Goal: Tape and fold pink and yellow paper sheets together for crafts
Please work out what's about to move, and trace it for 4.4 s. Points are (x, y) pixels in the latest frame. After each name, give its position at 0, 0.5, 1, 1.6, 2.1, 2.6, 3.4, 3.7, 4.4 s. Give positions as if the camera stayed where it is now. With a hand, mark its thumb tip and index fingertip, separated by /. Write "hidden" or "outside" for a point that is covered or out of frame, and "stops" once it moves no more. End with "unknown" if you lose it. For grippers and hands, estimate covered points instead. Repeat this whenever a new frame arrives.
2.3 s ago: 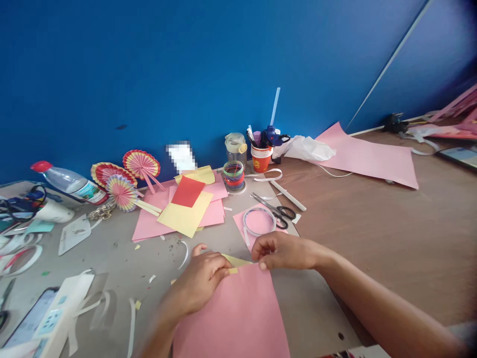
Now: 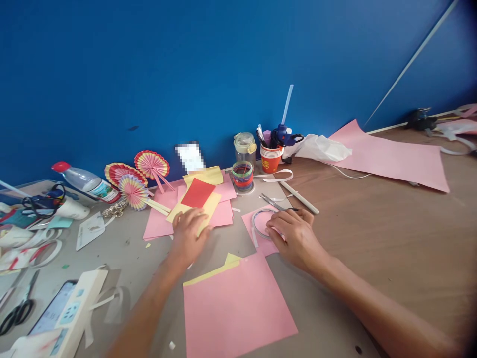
large pink sheet with yellow edge strip: (236, 307) (237, 310) (226, 261) (237, 334) (237, 334) (232, 340) (235, 317) (235, 314) (235, 310)
small yellow paper square: (233, 260) (233, 261) (212, 232) (222, 237) (251, 300) (259, 281) (267, 279) (265, 284) (263, 279)
left hand: (204, 219)/(204, 213) (224, 257)/(231, 257) (206, 229)/(204, 231) (208, 234)/(202, 229) (226, 289)/(218, 282) (226, 307)/(219, 282) (243, 335)/(249, 312) stops
right hand: (274, 226)/(270, 233) (263, 249)/(257, 249) (265, 242)/(259, 219) (262, 250)/(256, 236) (251, 255)/(248, 232) (262, 264)/(252, 244) (273, 255)/(260, 246) (268, 258)/(258, 260) (273, 258)/(259, 258)

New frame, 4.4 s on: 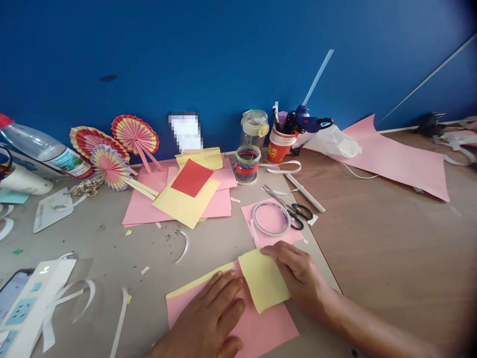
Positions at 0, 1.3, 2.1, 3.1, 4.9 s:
left hand: (236, 334)/(245, 310) (231, 330)/(241, 311) (232, 330)/(240, 312) (228, 329)/(238, 312) (227, 330)/(238, 311)

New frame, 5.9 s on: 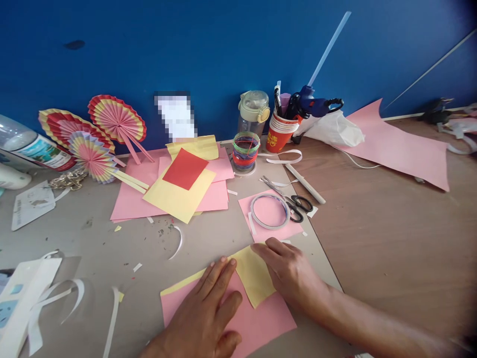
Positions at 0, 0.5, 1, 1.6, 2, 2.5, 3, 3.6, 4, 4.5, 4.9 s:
large pink sheet with yellow edge strip: (228, 312) (227, 312) (227, 311) (228, 311) (228, 311) (227, 312) (222, 320) (215, 329) (215, 329) (213, 329) (240, 346)
small yellow paper square: (255, 275) (254, 276) (255, 275) (255, 275) (256, 275) (257, 272) (248, 282) (248, 282) (248, 282) (248, 285) (259, 278)
left hand: (226, 323)/(235, 305) (223, 322)/(235, 306) (226, 320)/(236, 304) (223, 320)/(234, 306) (223, 320)/(233, 306) (225, 321)/(234, 306) (223, 311)/(232, 307) (236, 258)/(239, 264) (240, 263)/(243, 267) (242, 267)/(244, 267) (252, 262)/(245, 268)
right hand: (275, 258)/(258, 259) (275, 258)/(259, 259) (276, 260)/(260, 260) (280, 261)/(260, 256) (289, 257)/(261, 242) (278, 244)/(268, 241) (276, 264)/(266, 262) (302, 231)/(290, 215) (291, 259)/(278, 245) (285, 265)/(272, 247) (278, 280)/(268, 258)

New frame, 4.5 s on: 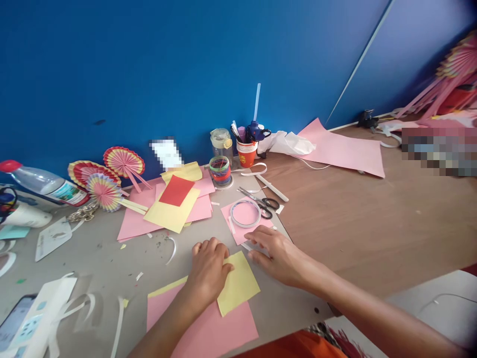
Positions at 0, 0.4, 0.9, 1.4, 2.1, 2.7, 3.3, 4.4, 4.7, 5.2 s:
large pink sheet with yellow edge strip: (202, 314) (214, 309) (234, 298) (245, 297) (247, 290) (252, 294) (252, 293) (240, 292) (243, 292) (249, 289)
small yellow paper square: (236, 283) (239, 269) (246, 253) (248, 249) (246, 254) (249, 261) (249, 261) (249, 257) stops
left hand: (226, 264)/(227, 262) (225, 251)/(220, 256) (232, 239)/(231, 243) (236, 236)/(234, 242) (233, 237)/(228, 243) (238, 240)/(231, 250) (231, 244)/(226, 249) (232, 230)/(231, 248) (238, 241)/(234, 248) (238, 243)/(237, 251)
right hand: (253, 252)/(244, 240) (244, 261)/(239, 248) (255, 236)/(258, 244) (245, 227)/(244, 236) (243, 233)/(239, 242) (243, 242)/(238, 252) (244, 246)/(238, 256) (241, 236)/(237, 245) (241, 235)/(239, 243) (241, 234)/(241, 244)

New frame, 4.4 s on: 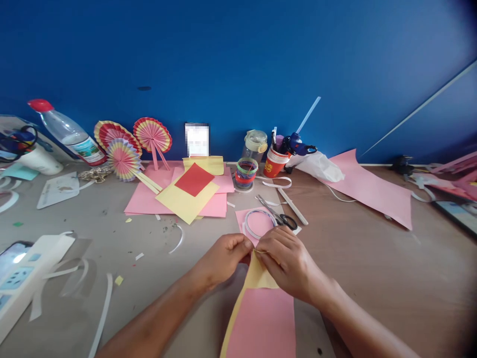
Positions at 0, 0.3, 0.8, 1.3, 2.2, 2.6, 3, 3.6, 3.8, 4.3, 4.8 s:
large pink sheet with yellow edge strip: (264, 313) (264, 313) (268, 311) (267, 310) (219, 279) (216, 287) (213, 294) (214, 293) (215, 292) (212, 293) (219, 304)
small yellow paper square: (262, 271) (263, 272) (263, 268) (268, 266) (239, 246) (241, 254) (241, 255) (241, 257) (240, 256) (240, 255) (255, 276)
black-handled scissors: (279, 217) (279, 217) (279, 217) (279, 217) (277, 215) (274, 214) (284, 212) (298, 204) (319, 199) (308, 196) (270, 194)
thin white tape roll: (259, 224) (259, 224) (259, 224) (259, 224) (259, 224) (259, 224) (269, 222) (274, 221) (260, 227) (256, 237) hidden
small pink paper square: (259, 228) (259, 228) (259, 228) (259, 228) (259, 228) (259, 228) (272, 230) (295, 229) (304, 216) (284, 205) (264, 229)
left hand: (259, 240)/(250, 258) (260, 253)/(252, 258) (256, 253)/(253, 262) (255, 246)/(254, 259) (235, 226)/(231, 232) (236, 232)/(234, 241) (235, 233)/(233, 240) (237, 234)/(236, 241) (237, 234)/(235, 241) (235, 233)/(234, 240) (247, 244)/(247, 253)
right hand: (265, 248)/(260, 257) (265, 247)/(260, 255) (264, 246)/(262, 256) (265, 249)/(264, 253) (291, 222)/(288, 221) (283, 225)/(280, 219) (291, 222)/(282, 216) (307, 211)/(293, 211) (322, 208)/(309, 204) (301, 207)/(301, 194) (271, 208)/(274, 192)

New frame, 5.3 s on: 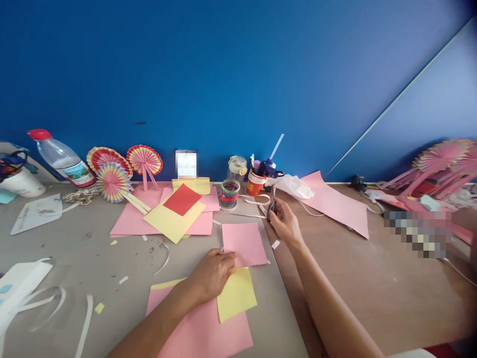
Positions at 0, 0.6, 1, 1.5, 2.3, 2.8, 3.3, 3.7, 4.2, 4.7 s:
large pink sheet with yellow edge strip: (199, 317) (193, 294) (190, 293) (193, 296) stops
small yellow paper square: (236, 293) (215, 250) (211, 248) (216, 253) stops
black-handled scissors: (273, 204) (258, 264) (248, 271) (245, 272) (240, 273) stops
left hand: (232, 265)/(236, 275) (205, 233)/(205, 238) (202, 230)/(202, 235) (207, 234)/(206, 240) stops
right hand: (268, 212)/(270, 201) (258, 281)/(248, 266) (250, 289)/(241, 280) (249, 286)/(239, 283) (241, 292)/(237, 286) (240, 294)/(238, 287) (239, 291)/(235, 286) (239, 291)/(231, 285) stops

